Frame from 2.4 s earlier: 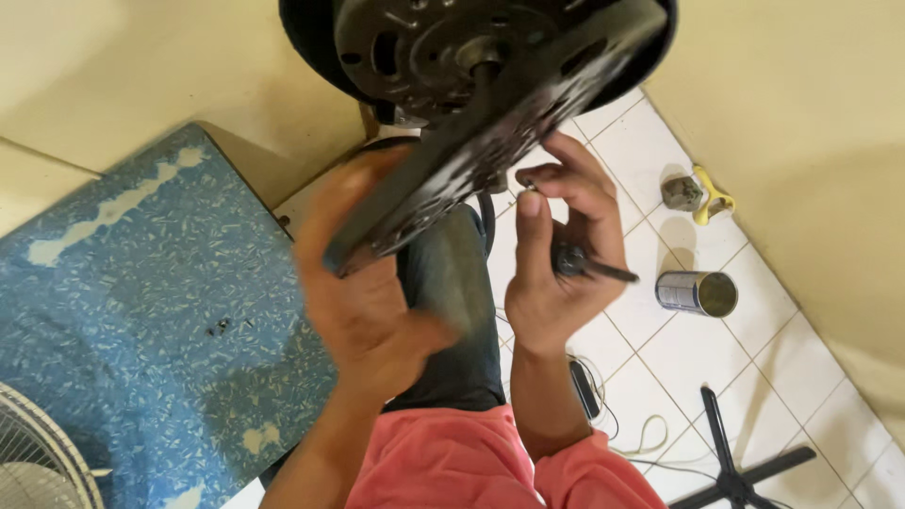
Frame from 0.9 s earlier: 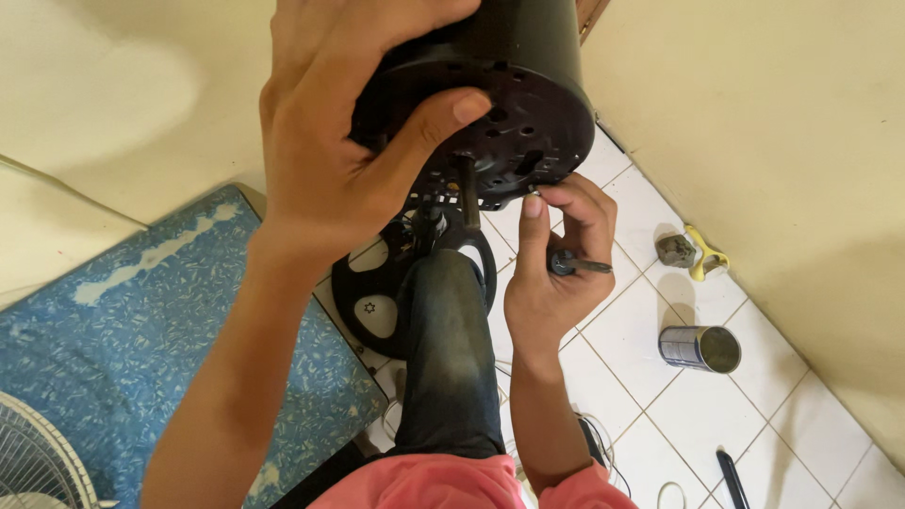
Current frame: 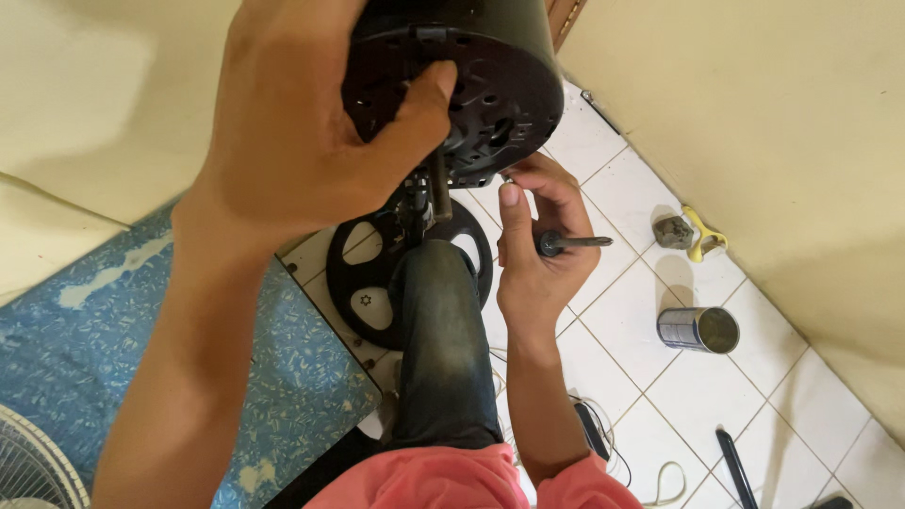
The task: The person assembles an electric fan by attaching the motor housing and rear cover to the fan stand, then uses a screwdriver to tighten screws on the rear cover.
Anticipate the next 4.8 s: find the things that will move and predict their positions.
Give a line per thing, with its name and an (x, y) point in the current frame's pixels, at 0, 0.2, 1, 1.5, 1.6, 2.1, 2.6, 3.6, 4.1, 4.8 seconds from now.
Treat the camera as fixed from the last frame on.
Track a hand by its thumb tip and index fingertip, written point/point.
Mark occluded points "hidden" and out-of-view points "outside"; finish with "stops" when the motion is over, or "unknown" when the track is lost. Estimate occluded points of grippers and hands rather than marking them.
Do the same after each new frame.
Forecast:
round black perforated motor cover: (445, 110) (440, 106) (415, 106) (414, 108) (415, 109) (416, 114) (410, 126) (414, 128) (413, 123) (422, 122)
black fan motor housing on stand: (445, 35) (441, 32) (418, 42) (417, 42) (418, 43) (422, 45) (416, 49) (416, 45) (416, 38) (424, 33)
black-handled screwdriver: (559, 243) (547, 247) (534, 239) (539, 231) (543, 230) (544, 228) (546, 221) (538, 243) (534, 242) (543, 226)
small metal screw: (508, 178) (494, 185) (475, 178) (475, 175) (475, 177) hidden hidden (481, 188) (478, 187) hidden
left hand: (403, 88)/(402, 22) (415, 96)/(410, 37) (365, 97)/(347, 58) (364, 112)/(345, 70) (362, 114)/(344, 72) (354, 126)/(334, 82) (350, 137)/(329, 94) (353, 142)/(330, 93) (355, 138)/(332, 89) (369, 124)/(352, 70)
right hand: (508, 188)/(515, 181) (497, 197)/(505, 189) (475, 190)/(480, 180) (476, 185)/(481, 184) (477, 186)/(483, 186) (477, 193)/(495, 167) (474, 196)/(499, 148) (475, 192)/(491, 183) (475, 196)/(488, 184) (474, 198)/(494, 165)

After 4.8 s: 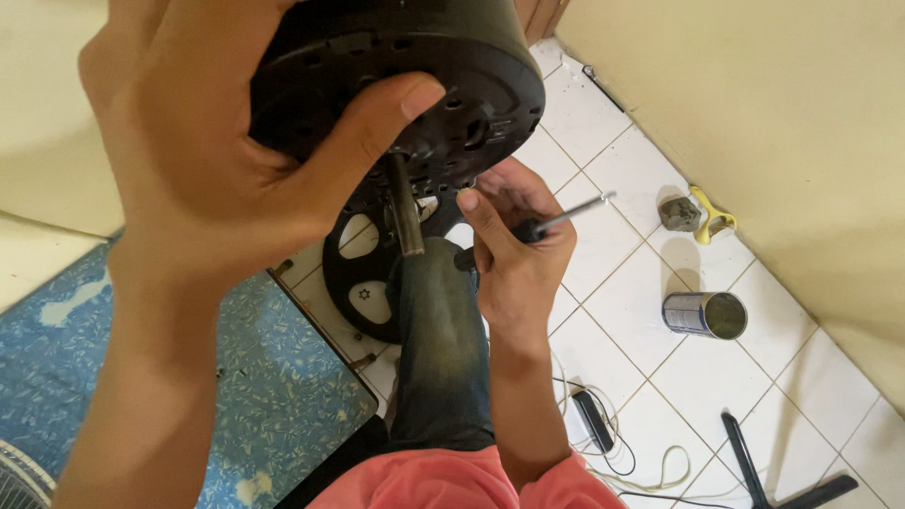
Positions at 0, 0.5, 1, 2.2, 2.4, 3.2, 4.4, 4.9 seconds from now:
round black perforated motor cover: (396, 124) (399, 125) (395, 125) (381, 124) (386, 124) (372, 118) (397, 118) (392, 121)
black fan motor housing on stand: (396, 25) (401, 24) (397, 24) (382, 25) (387, 24) (370, 23) (400, 8) (385, 5)
black-handled screwdriver: (539, 228) (546, 216) (547, 214) (515, 227) (512, 231) (509, 232) (511, 256) (497, 259)
left hand: (338, 128)/(314, 69) (335, 134)/(302, 73) (333, 136)/(301, 75) (320, 132)/(281, 63) (313, 134)/(274, 66) (313, 127)/(271, 56) (366, 97)/(340, 12) (375, 87)/outside
right hand: (465, 199)/(486, 164) (470, 200)/(486, 166) (475, 197)/(494, 167) (460, 192)/(468, 159) (464, 192)/(467, 167) (456, 193)/(468, 171) (487, 275)/(488, 222) (480, 272)/(497, 234)

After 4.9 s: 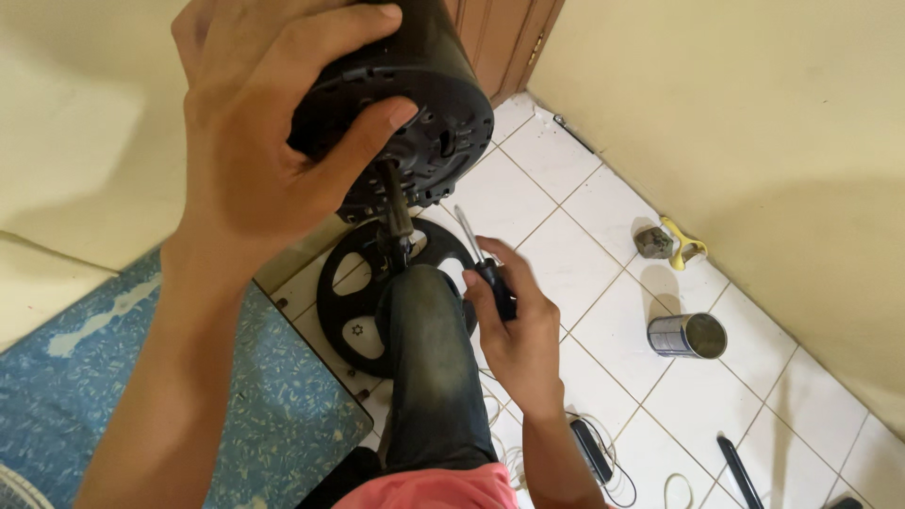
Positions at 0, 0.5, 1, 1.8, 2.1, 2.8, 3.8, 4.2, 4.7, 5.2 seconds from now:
round black perforated motor cover: (387, 144) (380, 139) (383, 139) (387, 140) (389, 138) (396, 142) (412, 145) (422, 143) (403, 142) (399, 143)
black fan motor housing on stand: (379, 54) (373, 52) (376, 51) (381, 52) (384, 49) (385, 48) (378, 29) (388, 23) (382, 25) (374, 33)
black-handled screwdriver: (484, 267) (479, 260) (482, 260) (478, 257) (478, 254) (480, 261) (479, 260) (484, 259) (496, 255) (496, 251)
small metal screw: (447, 197) (444, 193) (447, 192) (448, 189) (449, 190) (451, 195) (450, 197) (455, 195) (467, 189) (464, 187)
left hand: (372, 118)/(370, 38) (367, 111)/(360, 42) (372, 115)/(365, 37) (373, 112)/(364, 45) (374, 114)/(369, 44) (384, 123)/(379, 47) (413, 104)/(433, 48) (427, 104)/(438, 29) (413, 215)/(318, 177) (395, 221)/(417, 242)
right hand: (469, 279)/(482, 244) (462, 266)/(477, 238) (467, 263)/(482, 236) (460, 255)/(478, 235) (461, 254)/(471, 235) (465, 272)/(487, 251) (471, 276)/(496, 254) (477, 275)/(500, 252) (486, 267)/(509, 247) (487, 264)/(508, 244)

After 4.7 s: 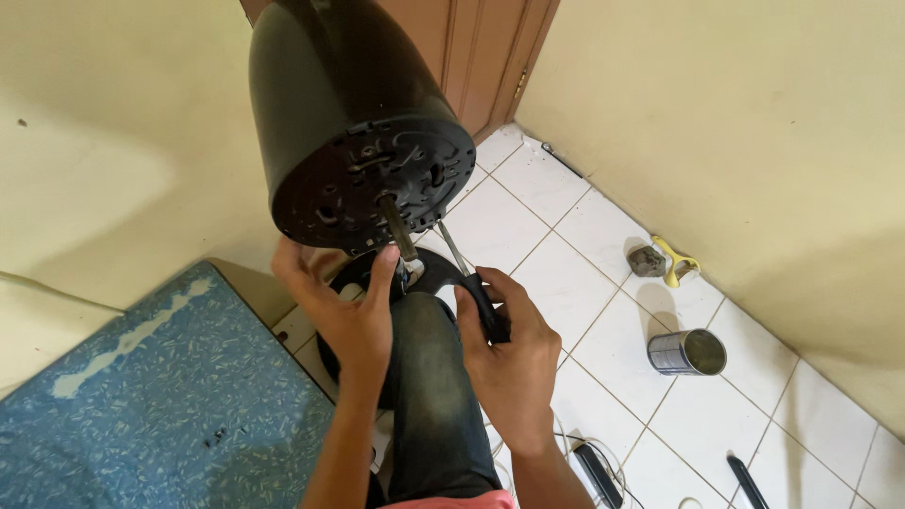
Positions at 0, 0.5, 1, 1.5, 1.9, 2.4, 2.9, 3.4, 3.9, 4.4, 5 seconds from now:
round black perforated motor cover: (375, 184) (373, 185) (368, 183) (364, 184) (359, 182) (364, 178) (362, 185) (362, 182) (353, 179) stops
black fan motor housing on stand: (348, 85) (341, 92) (330, 95) (327, 96) (326, 98) (335, 99) (329, 102) stops
black-handled screwdriver: (471, 280) (471, 276) (470, 270) (465, 273) (458, 276) (452, 280) stops
small metal screw: (440, 221) (437, 219) (432, 217) (429, 219) (424, 219) stops
left hand: (391, 248)/(300, 221) (376, 256)/(399, 274) (363, 249)/(404, 262) (361, 249)/(394, 277) (356, 248)/(388, 273) (357, 243)/(384, 277) (375, 278)/(363, 281) (404, 233)/(384, 176) (383, 245)/(370, 173) stops
right hand: (463, 292)/(483, 272) (463, 289)/(482, 269) (467, 280)/(484, 261) (463, 283)/(473, 267) (450, 290)/(474, 270) (454, 285)/(452, 286) (445, 296)/(464, 273) (451, 298)/(469, 274) (455, 290)/(466, 271) (450, 298)/(468, 280) (440, 300)/(476, 265)

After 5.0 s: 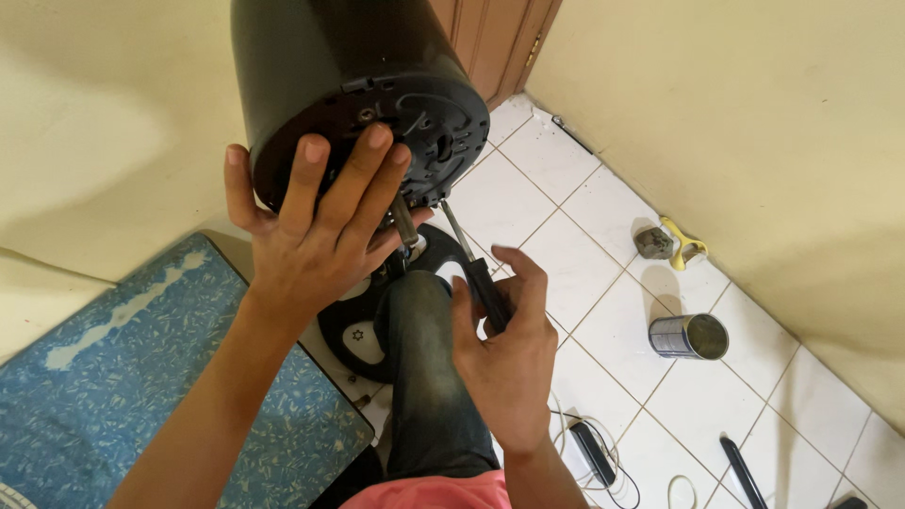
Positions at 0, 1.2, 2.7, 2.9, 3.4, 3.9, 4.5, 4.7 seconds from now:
left hand: (400, 223)/(393, 151) (401, 222)/(394, 151) (396, 229)/(389, 162) (389, 234)/(374, 170) (382, 232)/(372, 166) (382, 238)/(375, 172) stops
right hand: (460, 286)/(500, 251) (474, 270)/(480, 269) (468, 282)/(497, 261) (471, 281)/(497, 259) (470, 281)/(490, 261) (477, 278)/(481, 260) (474, 284)/(492, 271) (476, 282)/(488, 273)

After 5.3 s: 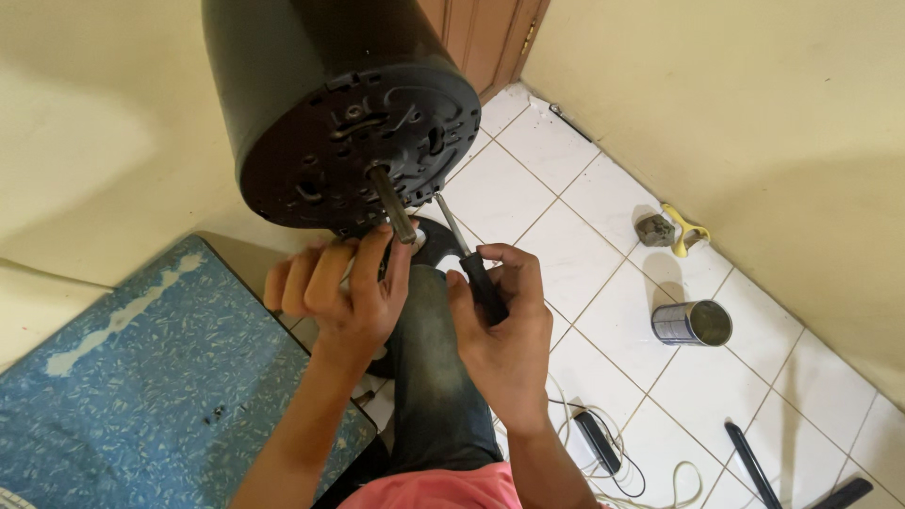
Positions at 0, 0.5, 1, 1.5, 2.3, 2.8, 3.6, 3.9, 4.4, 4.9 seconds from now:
left hand: (405, 233)/(380, 230) (375, 222)/(385, 218) (376, 225)/(385, 219) (373, 223)/(381, 219) (373, 223)/(383, 219) (373, 226)/(385, 219) (369, 224)/(385, 216) (363, 227)/(385, 217) (361, 224)/(383, 216) (416, 254)/(390, 242)

